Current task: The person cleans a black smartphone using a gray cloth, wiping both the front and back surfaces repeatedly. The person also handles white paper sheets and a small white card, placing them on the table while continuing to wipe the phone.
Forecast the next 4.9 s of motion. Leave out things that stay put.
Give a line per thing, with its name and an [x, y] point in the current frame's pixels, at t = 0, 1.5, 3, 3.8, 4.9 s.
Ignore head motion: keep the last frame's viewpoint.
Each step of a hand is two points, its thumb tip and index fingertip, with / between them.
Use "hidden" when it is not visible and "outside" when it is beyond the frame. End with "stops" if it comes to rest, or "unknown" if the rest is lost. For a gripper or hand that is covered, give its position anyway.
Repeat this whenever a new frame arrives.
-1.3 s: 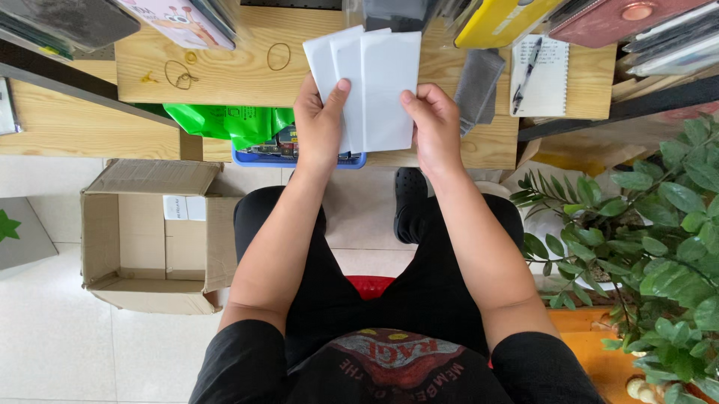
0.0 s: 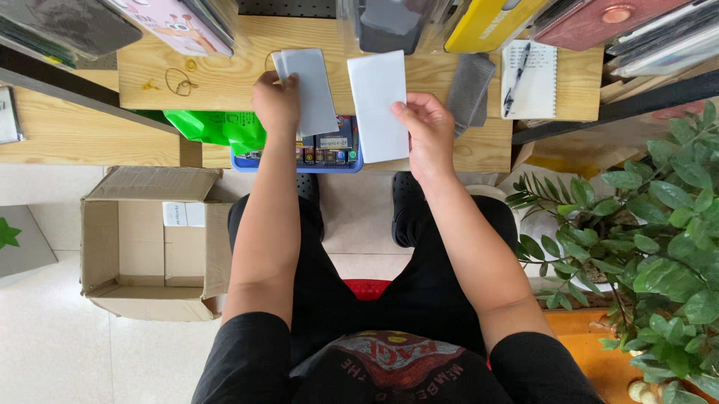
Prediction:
pair of white paper sleeves: [308, 92] [322, 70] stops
white paper sleeve with logo: [379, 107] [358, 103] [424, 179] [404, 197] [372, 195]
black phone screen protector with winged emblem: hidden [357, 41] [462, 114] [449, 126] [375, 137]
left hand: [295, 78]/[288, 77] [324, 86]/[385, 93] [418, 197]/[449, 169] [401, 134]/[454, 157] [345, 102]/[390, 78]
right hand: [391, 102]/[399, 96] [368, 142]/[383, 103] [500, 76]/[458, 78] [520, 71]/[470, 69] [437, 103]/[448, 128]

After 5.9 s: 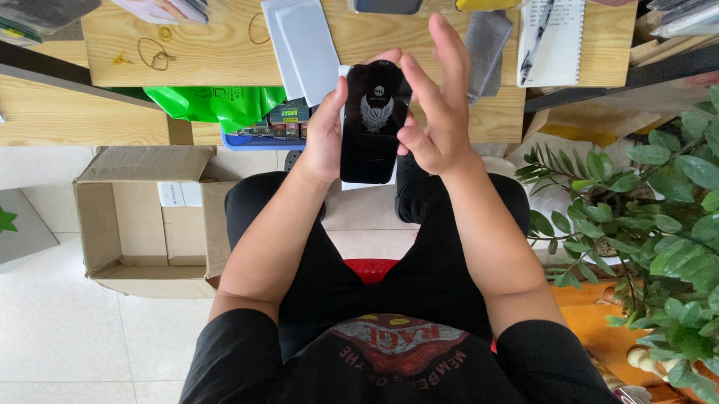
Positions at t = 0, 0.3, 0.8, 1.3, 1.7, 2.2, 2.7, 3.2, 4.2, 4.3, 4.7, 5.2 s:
white paper sleeve with logo: [362, 186] [352, 182] [341, 95] [339, 170] [341, 180] [351, 123] [328, 164] [330, 165] [338, 177] [333, 181] [352, 193] [356, 194]
black phone screen protector with winged emblem: [373, 122] [366, 116] [299, 89] [342, 102] [359, 115] [306, 95] [305, 96] [308, 97] [350, 107] [345, 109] [373, 131] [383, 136]
left hand: [343, 78]/[396, 54] [333, 70]/[384, 45] [247, 43]/[293, 4] [299, 56]/[350, 25] [333, 67]/[382, 49] [251, 53]/[319, 41] [246, 50]/[317, 40] [252, 53]/[333, 37] [314, 58]/[371, 39] [302, 57]/[358, 37] [341, 75]/[397, 74] [368, 87]/[424, 78]
right hand: [408, 124]/[410, 57] [383, 147]/[369, 79] [336, 210]/[304, 161] [409, 103]/[410, 117] [383, 128]/[390, 58] [322, 204]/[302, 158] [346, 169]/[342, 113] [316, 213]/[296, 171] [360, 191]/[331, 137] [355, 204]/[315, 157] [385, 176]/[344, 116] [393, 158]/[367, 89]

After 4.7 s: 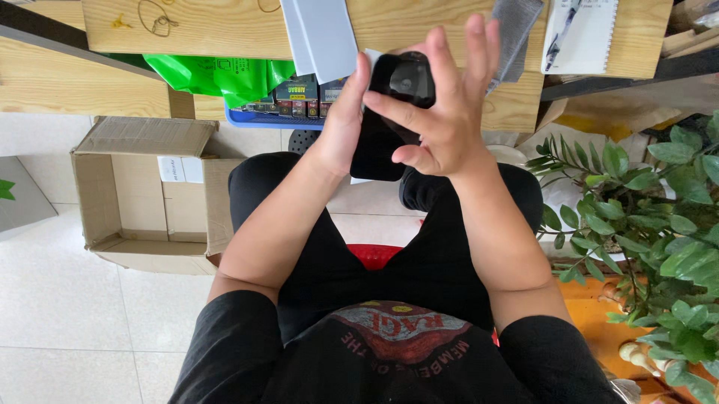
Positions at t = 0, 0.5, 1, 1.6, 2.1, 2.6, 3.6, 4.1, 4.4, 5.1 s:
white paper sleeve with logo: [365, 181] [369, 182] [357, 174] [401, 136] [378, 124] [366, 104] [352, 114] [359, 111] [355, 118] [332, 110]
black phone screen protector with winged emblem: [391, 116] [401, 121] [390, 115] [377, 111] [349, 87] [325, 70] [320, 73] [320, 75] [323, 76] [315, 66]
left hand: [360, 52]/[421, 53] [389, 67]/[450, 60] [364, 46]/[426, 49] [361, 40]/[408, 37] [323, 27]/[373, 45] [286, 20]/outside [267, 40]/[296, 28] [266, 45]/[296, 33] [271, 44]/[301, 35] [246, 31]/[280, 18]
right hand: [401, 164]/[360, 97] [411, 145]/[387, 68] [447, 114]/[435, 33] [422, 149]/[410, 56] [391, 191]/[366, 106] [385, 204]/[358, 129] [382, 152]/[371, 85] [359, 175]/[341, 110] [350, 180]/[324, 122] [381, 149]/[360, 98]

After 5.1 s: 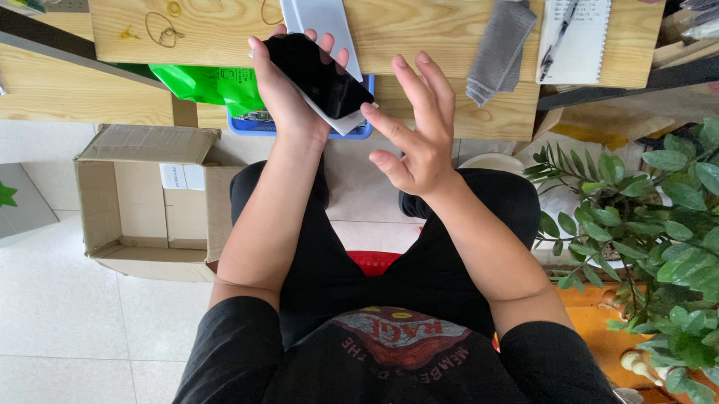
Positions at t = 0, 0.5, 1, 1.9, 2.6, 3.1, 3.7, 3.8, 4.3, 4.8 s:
white paper sleeve with logo: [334, 119] [319, 99] [353, 108] [398, 95] [373, 110] [348, 114] [428, 159] [434, 169] [445, 189] [432, 172]
black phone screen protector with winged emblem: [318, 76] [324, 70] [364, 79] [416, 112] [422, 112] [463, 94] [457, 96] [466, 90] [475, 84] [451, 96]
left hand: [252, 43]/[284, 31] [257, 31]/[277, 18] [346, 45]/[336, 21] [436, 136]/[400, 36] [399, 101]/[394, 26] [357, 93]/[389, 53] [453, 164]/[475, 110] [445, 173]/[481, 124] [464, 199]/[483, 158] [442, 173]/[470, 135]
right hand: [381, 155]/[361, 107] [379, 168]/[356, 118] [389, 156]/[362, 107] [442, 101]/[420, 56] [456, 75]/[432, 27] [534, 53]/[462, 11] [516, 48]/[460, 14] [531, 46]/[470, 10] [549, 42]/[481, 17] [504, 52]/[444, 23]

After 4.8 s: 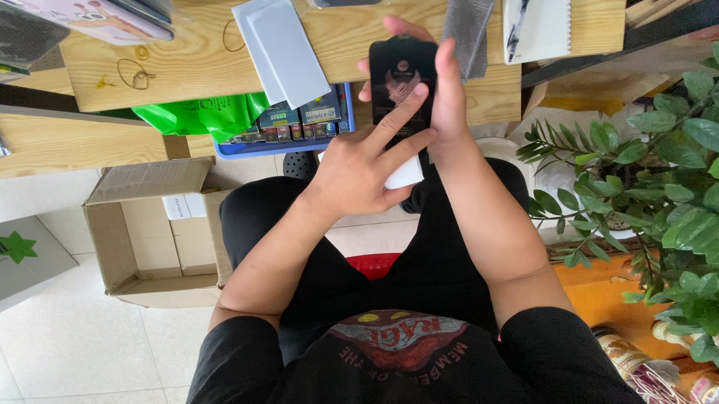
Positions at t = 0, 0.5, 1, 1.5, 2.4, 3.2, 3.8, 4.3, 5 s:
white paper sleeve with logo: [401, 173] [399, 170] [317, 95] [325, 93] [331, 94] stops
black phone screen protector with winged emblem: [402, 95] [453, 66] [427, 85] [411, 94] [401, 100] stops
left hand: [412, 172]/[431, 130] [405, 174]/[426, 137] [343, 92]/[336, 63] [344, 85]/[330, 50] [347, 84]/[337, 51] [350, 86]/[338, 53] stops
right hand: [443, 45]/[383, 25] [523, 11]/[442, 17] [489, 37]/[421, 19] [470, 36]/[400, 22] [454, 45]/[386, 31] [458, 47]/[388, 35] [457, 41]/[388, 32] [458, 39]/[388, 29] [454, 33]/[384, 30]

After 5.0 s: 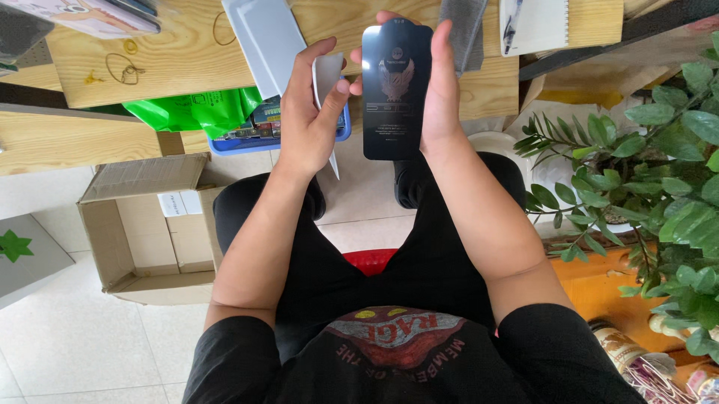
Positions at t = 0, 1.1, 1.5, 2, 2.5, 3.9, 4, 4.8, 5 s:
white paper sleeve with logo: [327, 90] [347, 108] [332, 148] [314, 169] [312, 172] [313, 172] [313, 172] [307, 177] [305, 171]
black phone screen protector with winged emblem: [397, 90] [366, 91] [348, 97] [334, 110] [336, 117] [340, 115] [340, 115] [318, 106] [317, 100]
left hand: [344, 79]/[334, 48] [357, 92]/[337, 43] [333, 89]/[336, 30] [297, 97]/[325, 31] [296, 103]/[330, 39] [300, 100]/[336, 38] [299, 100]/[335, 39] [281, 95]/[313, 27] [278, 87]/[301, 21]
right hand: [447, 25]/[377, 22] [372, 51]/[376, 15] [390, 49]/[377, 16] [396, 47]/[369, 39] [384, 52]/[356, 57] [376, 54]/[361, 54] [377, 54]/[361, 55] [449, 9]/[444, 19] outside/[480, 9]

